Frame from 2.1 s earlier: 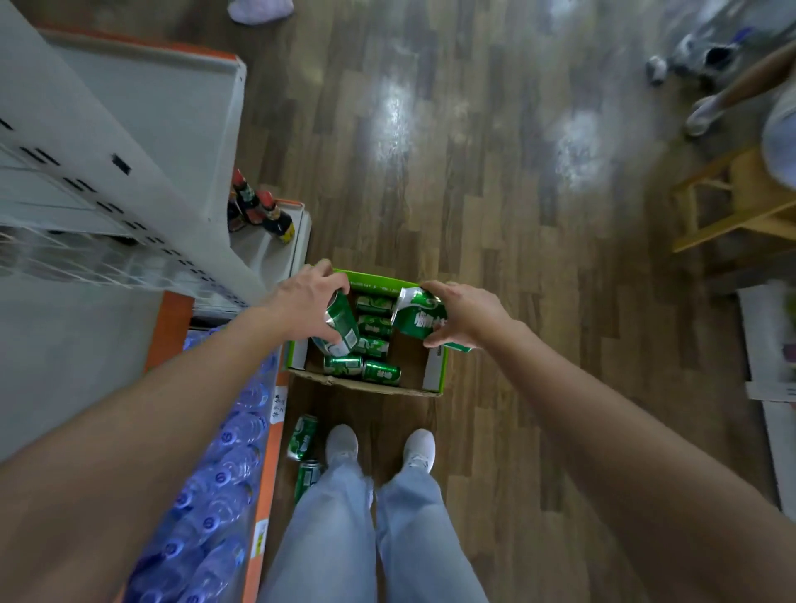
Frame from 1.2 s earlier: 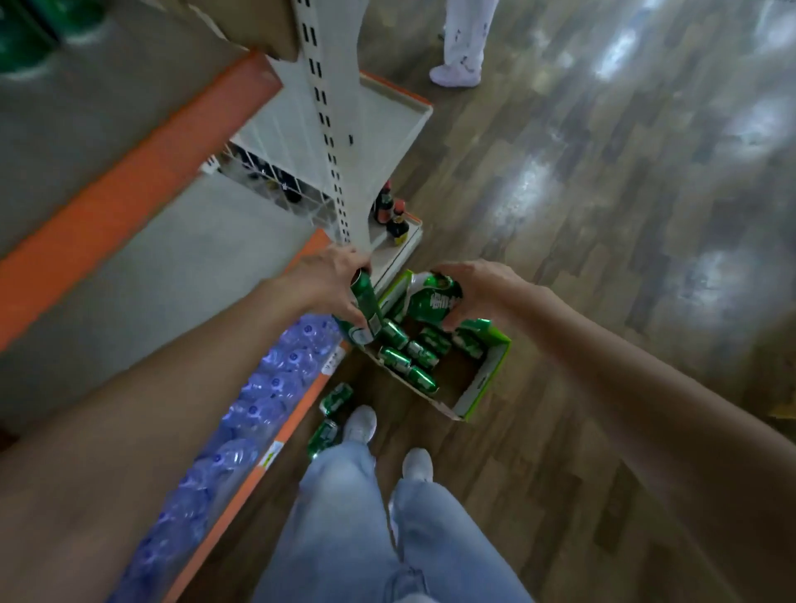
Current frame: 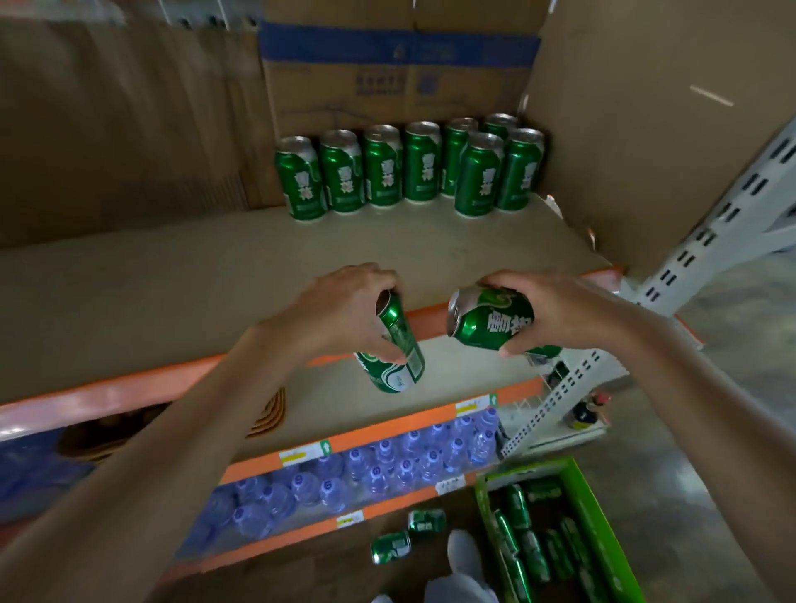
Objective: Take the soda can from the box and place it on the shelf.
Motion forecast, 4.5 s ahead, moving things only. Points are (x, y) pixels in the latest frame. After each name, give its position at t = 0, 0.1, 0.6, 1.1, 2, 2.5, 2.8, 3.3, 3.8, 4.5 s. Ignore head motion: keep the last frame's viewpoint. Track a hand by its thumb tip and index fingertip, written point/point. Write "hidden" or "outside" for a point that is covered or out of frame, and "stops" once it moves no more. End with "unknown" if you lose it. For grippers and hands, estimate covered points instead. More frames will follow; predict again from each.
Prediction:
green drink can: (391, 344) (411, 310) (489, 198) (448, 181) (388, 206) (452, 135) stops
green drink can: (498, 320) (494, 292) (505, 234) (508, 235) (498, 225) (478, 211) (477, 211) (472, 223) (467, 210) (456, 211)
left hand: (407, 360)/(402, 306) (412, 335)/(405, 278) (430, 252)/(412, 200) (411, 237)/(395, 185) (377, 240)/(363, 185) (483, 222)/(464, 183) (483, 203)/(470, 186) (481, 206)/(469, 190) (479, 183)/(462, 158) (469, 173)/(450, 162)
right hand: (494, 357)/(476, 284) (491, 325)/(470, 255) (512, 261)/(480, 204) (511, 262)/(485, 208) (499, 246)/(471, 190) (482, 239)/(460, 177) (473, 242)/(457, 176) (487, 238)/(462, 200) (479, 229)/(466, 199) (458, 246)/(462, 203)

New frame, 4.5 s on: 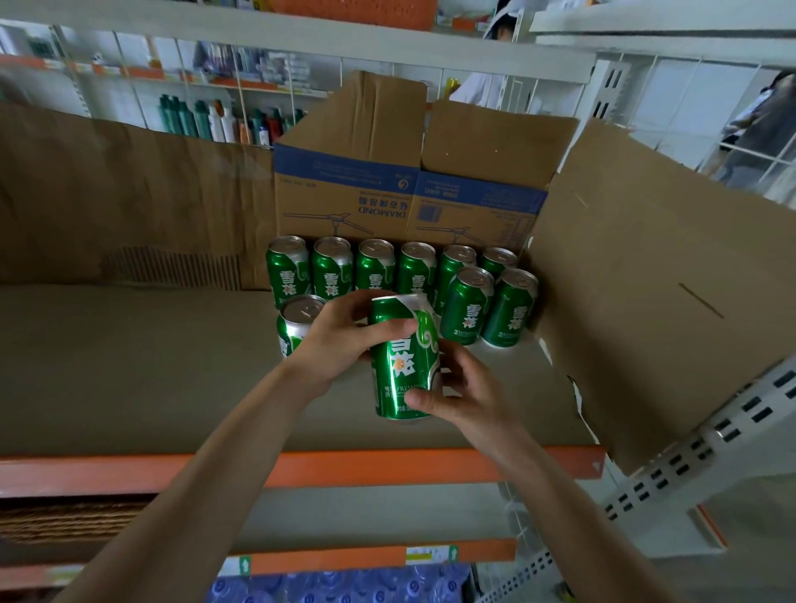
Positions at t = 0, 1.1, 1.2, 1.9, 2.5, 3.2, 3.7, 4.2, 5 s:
green drink can: (298, 333) (298, 333) (298, 333) (298, 333) (298, 333) (298, 333) (335, 323) (332, 338) (406, 354)
green drink can: (405, 356) (426, 366) (428, 366) (425, 313) (426, 303) stops
left hand: (417, 326)/(411, 303) (438, 313)/(448, 297) (441, 314)/(450, 299) (440, 292)/(444, 272) (437, 282)/(435, 272) (449, 278)/(440, 252) (335, 344)/(334, 289) (333, 349)/(331, 303) (425, 347)/(425, 306)
right hand: (393, 400)/(413, 349) (426, 402)/(432, 345) (427, 399)/(432, 345) (440, 406)/(453, 370) (437, 414)/(443, 369) (444, 413)/(444, 369) (445, 412)/(445, 368) (440, 407)/(452, 359) (382, 407)/(403, 354)

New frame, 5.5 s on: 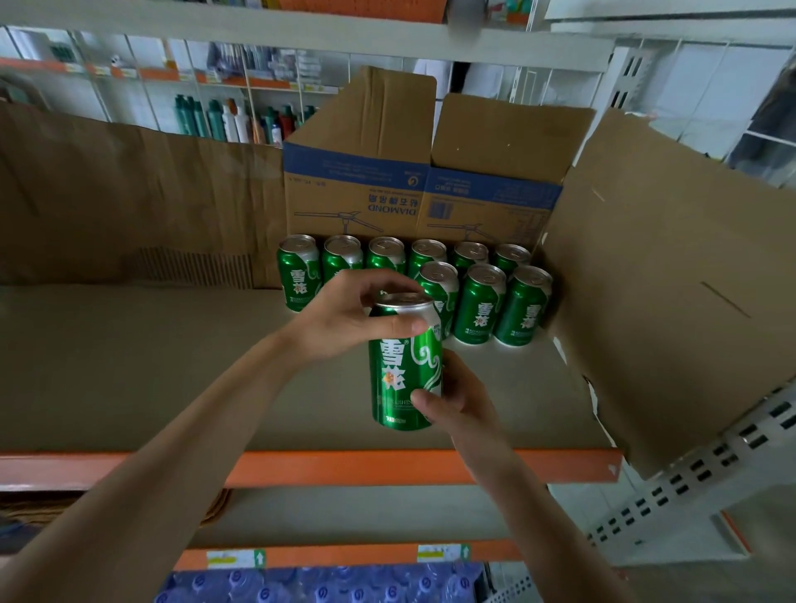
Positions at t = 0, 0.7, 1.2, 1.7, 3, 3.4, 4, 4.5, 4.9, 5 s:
green drink can: (405, 363) (411, 354) (404, 351) (383, 318) (389, 304) stops
left hand: (429, 322)/(431, 293) (433, 301)/(433, 286) (414, 304)/(426, 293) (396, 290)/(408, 272) (393, 301)/(406, 255) (394, 305)/(405, 247) (357, 375)/(342, 328) (369, 406)/(358, 356) (373, 478)/(378, 413) (379, 495)/(385, 427)
right hand: (410, 397)/(409, 354) (408, 393)/(413, 351) (398, 392)/(408, 344) (428, 404)/(446, 354) (440, 404)/(445, 361) (427, 403)/(444, 362) (426, 400)/(440, 349) (418, 408)/(441, 353) (414, 511)/(446, 441) (418, 531)/(454, 459)

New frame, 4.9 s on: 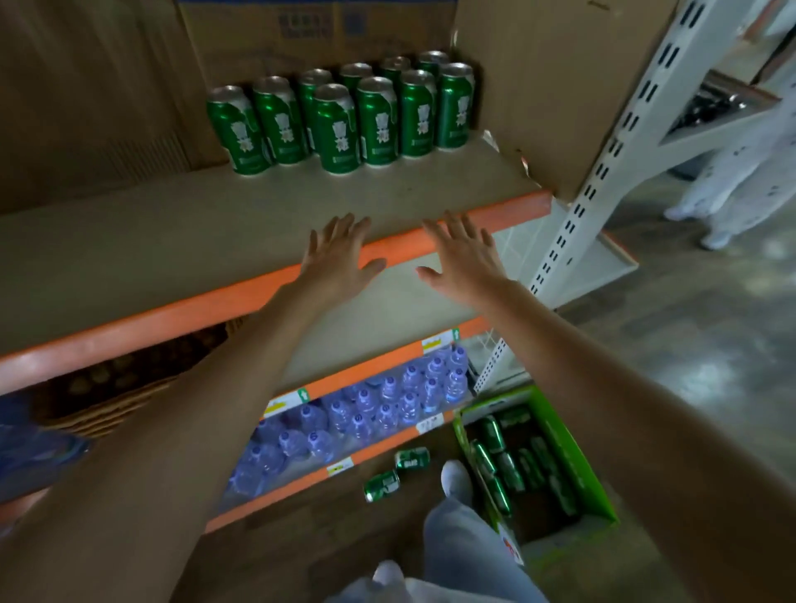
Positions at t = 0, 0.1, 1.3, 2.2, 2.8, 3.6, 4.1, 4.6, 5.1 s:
green drink can: (499, 495) (499, 495) (499, 495) (499, 495) (499, 495) (497, 496) (496, 496) (499, 500) (516, 497)
left hand: (382, 256)/(367, 213) (390, 265)/(377, 220) (558, 382)/(576, 345) (567, 466)/(585, 437) (510, 449)/(527, 432) (483, 443)/(506, 438) (486, 443)/(508, 441) (484, 444)/(506, 440) (481, 449)/(503, 444)
right hand: (419, 266)/(427, 213) (427, 277)/(437, 222) (578, 415)/(619, 381) (596, 527)/(633, 512) (548, 500)/(577, 493) (499, 491)/(523, 488) (488, 495)/(506, 489) (492, 500)/(508, 491) (507, 496)/(525, 484)

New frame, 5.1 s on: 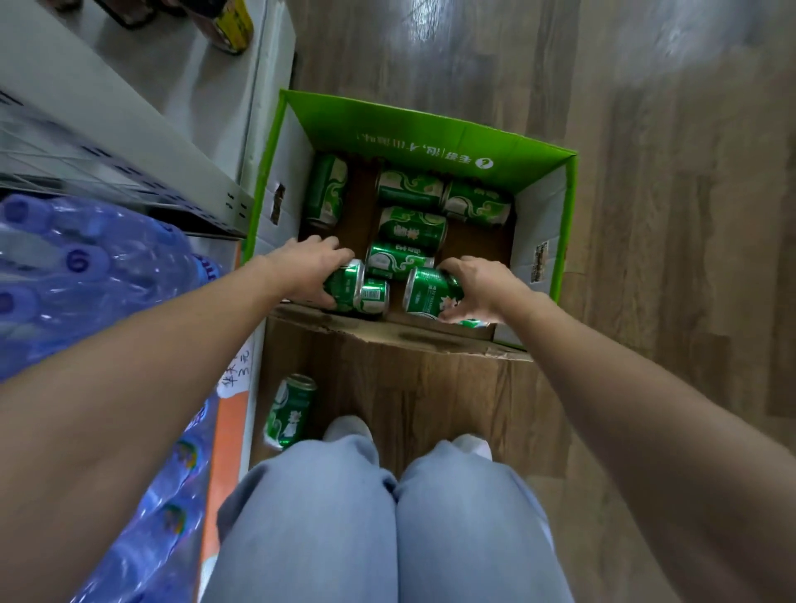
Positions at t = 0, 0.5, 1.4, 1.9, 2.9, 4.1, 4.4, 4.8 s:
green drink can: (445, 297) (525, 287) hidden hidden hidden hidden hidden hidden
left hand: (335, 302)/(353, 250) (333, 327)/(359, 221) unknown
right hand: (435, 314)/(435, 262) (512, 329)/(505, 221) unknown

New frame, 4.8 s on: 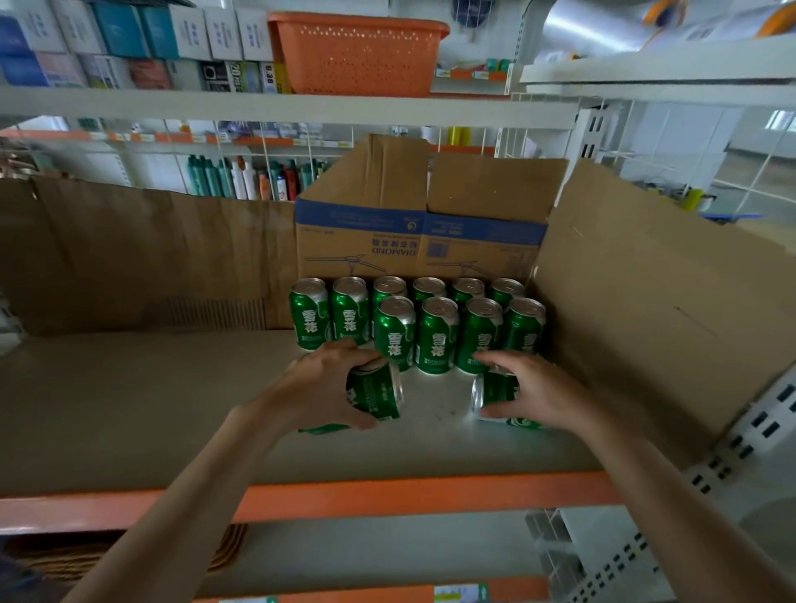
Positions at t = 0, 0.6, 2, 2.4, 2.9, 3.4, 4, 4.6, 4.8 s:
green drink can: (358, 394) (385, 390) (396, 402) (394, 385) (390, 383) (399, 382) (384, 381) (343, 356) (336, 352)
green drink can: (511, 398) (513, 380) stops
left hand: (378, 415)/(384, 349) (405, 418)/(414, 348) (391, 405)/(391, 347) (396, 366)/(388, 332) (392, 355)/(390, 332) (391, 325)/(396, 323) (394, 322)/(408, 319) (364, 318)/(367, 313) (356, 321)/(357, 316)
right hand: (474, 414)/(469, 350) (395, 386)/(400, 373) (411, 415)/(403, 399) (402, 402)/(396, 391) (389, 418)/(394, 379) (403, 417)/(402, 385) (392, 413)/(388, 379) (405, 440)/(412, 393) (415, 450)/(416, 391)

